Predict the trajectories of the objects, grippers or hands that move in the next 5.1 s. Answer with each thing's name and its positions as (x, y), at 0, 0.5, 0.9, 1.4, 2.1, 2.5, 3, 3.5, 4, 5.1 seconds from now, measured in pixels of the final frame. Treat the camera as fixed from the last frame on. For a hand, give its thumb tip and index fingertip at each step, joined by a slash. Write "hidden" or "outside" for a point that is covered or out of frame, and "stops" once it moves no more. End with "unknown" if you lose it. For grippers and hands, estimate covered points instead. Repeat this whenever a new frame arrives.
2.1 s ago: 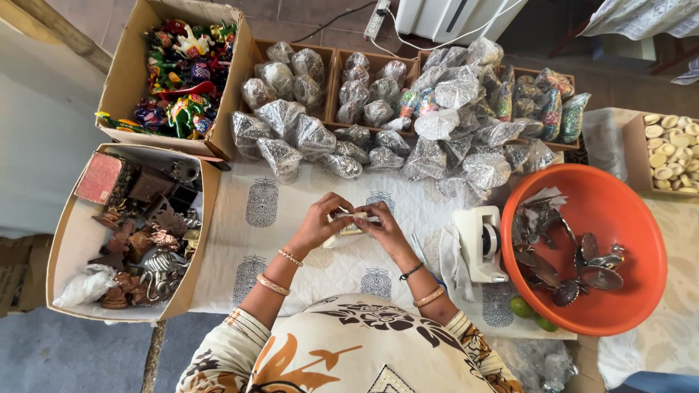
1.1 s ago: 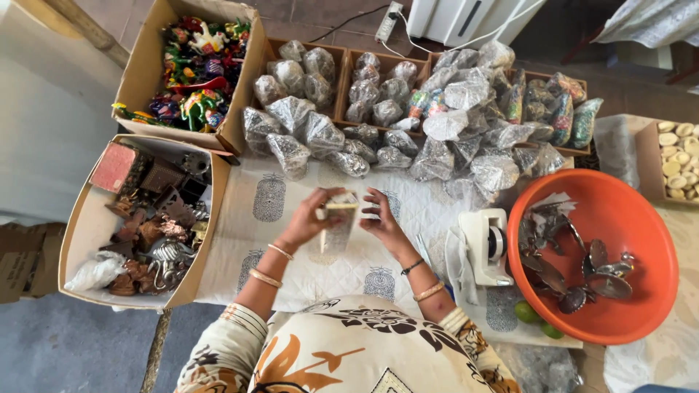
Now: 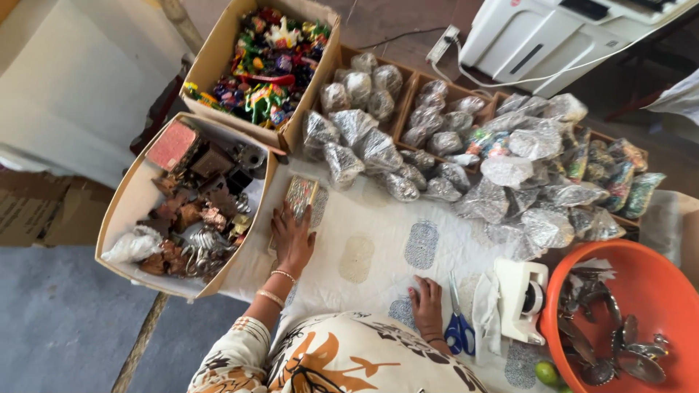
decorated rectangular box: (296, 210) (287, 197) (281, 196) (277, 195) (277, 203) stops
metal peacock figurine: hidden hidden hidden hidden (558, 323) (558, 323) (558, 323) (558, 323) (558, 323) (597, 328)
left hand: (311, 233)/(306, 203) (293, 210)/(301, 190) (292, 209)/(298, 187) (292, 208)/(302, 184) (355, 286)/(358, 259) (358, 286)/(363, 259) (364, 292)/(367, 263) stops
right hand: (410, 288)/(415, 276) (410, 293)/(416, 281) (408, 293)/(413, 281) (409, 292)/(415, 281) (411, 295)/(416, 284) (418, 305)/(422, 291) (445, 351)/(444, 341) outside/(516, 392) outside (607, 331)/(611, 323)

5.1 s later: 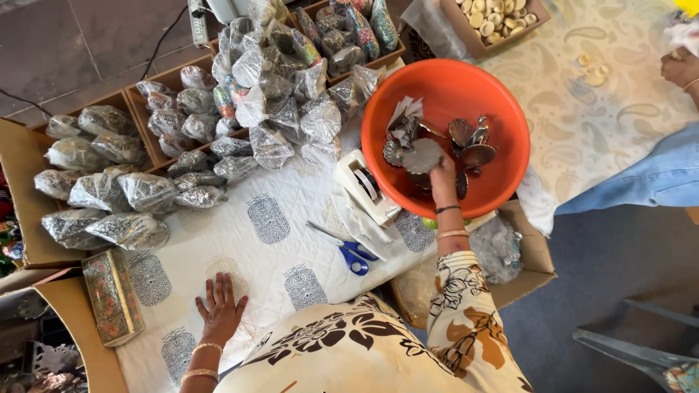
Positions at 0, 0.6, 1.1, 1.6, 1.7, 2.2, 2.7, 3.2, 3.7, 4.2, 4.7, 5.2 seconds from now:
metal peacock figurine: (422, 156) (352, 226) (311, 244) (300, 255) (302, 257) (299, 254) (281, 240) (287, 232) (288, 229) (291, 230) (288, 231) (281, 225)
left hand: (246, 296)/(227, 274) (287, 274)/(278, 247) (283, 260)/(279, 245) (276, 273)/(270, 253) (280, 275)/(275, 256) (275, 271)/(270, 254) (271, 250)/(274, 250) (292, 260)/(281, 253) (292, 259)/(282, 253) (295, 257)/(285, 252) (293, 256)/(279, 254) (283, 250)/(279, 238)
right hand: (428, 152)/(428, 142) (359, 226)/(355, 209) (334, 228)/(311, 225) (302, 246)/(297, 242) (302, 244)/(300, 240) (299, 242)/(298, 236) (293, 239)/(296, 229) (291, 243)/(296, 239) (299, 244)/(295, 235) (299, 232)/(302, 238) (292, 241)/(296, 240) (302, 226)/(304, 236)

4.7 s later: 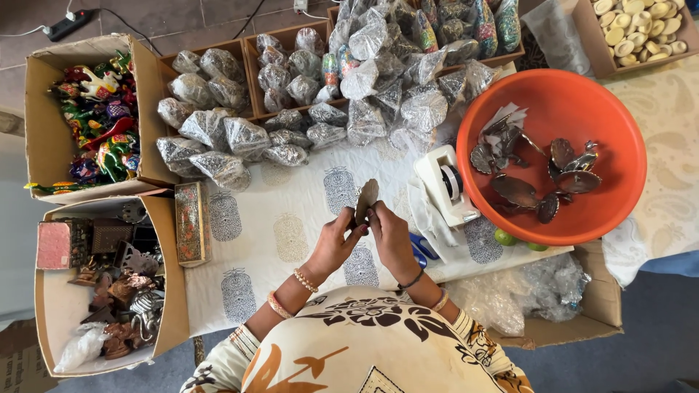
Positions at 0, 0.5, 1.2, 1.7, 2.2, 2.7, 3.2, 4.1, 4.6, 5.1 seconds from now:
metal peacock figurine: (366, 203) (361, 196) (361, 210) (353, 217) (351, 228) (353, 224) (353, 224) (337, 219) (331, 204) (335, 208)
white wiping cloth: (429, 218) (429, 218) (429, 218) (421, 203) (357, 224) (369, 231) (391, 218) (347, 202) (348, 211) (369, 224)
left hand: (365, 228)/(353, 223) (358, 220)/(356, 208) (360, 234)/(352, 223) (340, 232)/(347, 220) (352, 233)/(357, 230) (358, 230)/(349, 206) (363, 253)/(359, 199) (319, 202)/(355, 198) (307, 193)/(340, 181) (308, 197)/(340, 184)
right hand: (369, 214)/(372, 214) (383, 202)/(381, 212) (369, 213)/(369, 218) (420, 209)/(420, 203) (345, 208)/(345, 209) (366, 208)/(364, 205) (400, 190)/(397, 191) (343, 224)/(340, 207) (355, 231)/(352, 222) (362, 238)/(362, 226)

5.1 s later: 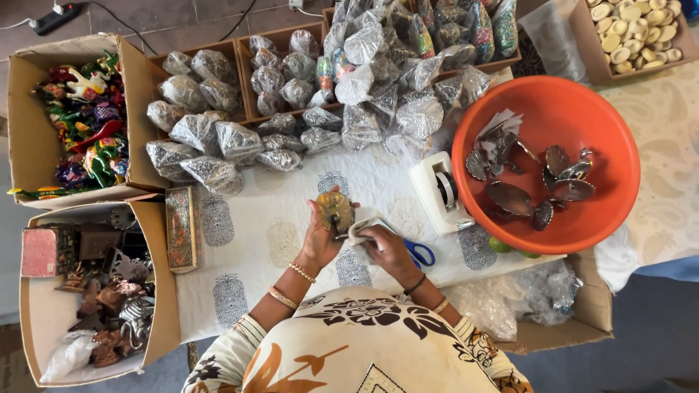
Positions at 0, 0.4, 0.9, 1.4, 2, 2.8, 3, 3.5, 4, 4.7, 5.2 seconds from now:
metal peacock figurine: (333, 213) (329, 211) (342, 213) (355, 219) (349, 215) (354, 218) (356, 217) (323, 208) stops
white wiping cloth: (368, 229) (411, 204) stops
clear plastic bag: hidden hidden hidden hidden hidden hidden hidden hidden hidden (544, 312) (533, 301)
left hand: (306, 202)/(338, 188) (302, 202)/(327, 181) (336, 209)/(330, 193) (357, 222)/(346, 212) (347, 215)/(344, 205) (361, 227)/(349, 227) (362, 227)/(353, 222) (326, 212)/(320, 200) (316, 237)/(308, 214) (319, 252)/(313, 222) (315, 254)/(311, 223)
right hand: (361, 243)/(361, 231) (397, 228)/(402, 210) (364, 233)/(367, 221) (378, 225)/(374, 226) (386, 217)/(383, 215) (366, 228)/(369, 226) (367, 225)/(371, 226) (405, 261)/(413, 244) (510, 299)/(529, 300) (500, 280)/(530, 271) (563, 310)/(559, 310)

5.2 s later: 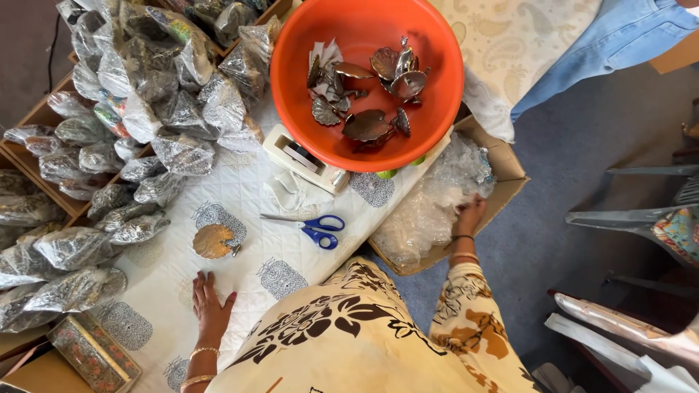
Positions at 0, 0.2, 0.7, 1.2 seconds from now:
clear plastic bag: (450, 199) (456, 203) (308, 250) (246, 264)
left hand: (236, 294)/(211, 271) (234, 294)/(211, 272) (315, 285)/(298, 239) (210, 286)/(212, 283)
right hand: (474, 191)/(471, 193) (490, 196)/(482, 198) (345, 223)/(331, 213) (278, 228)/(272, 221)

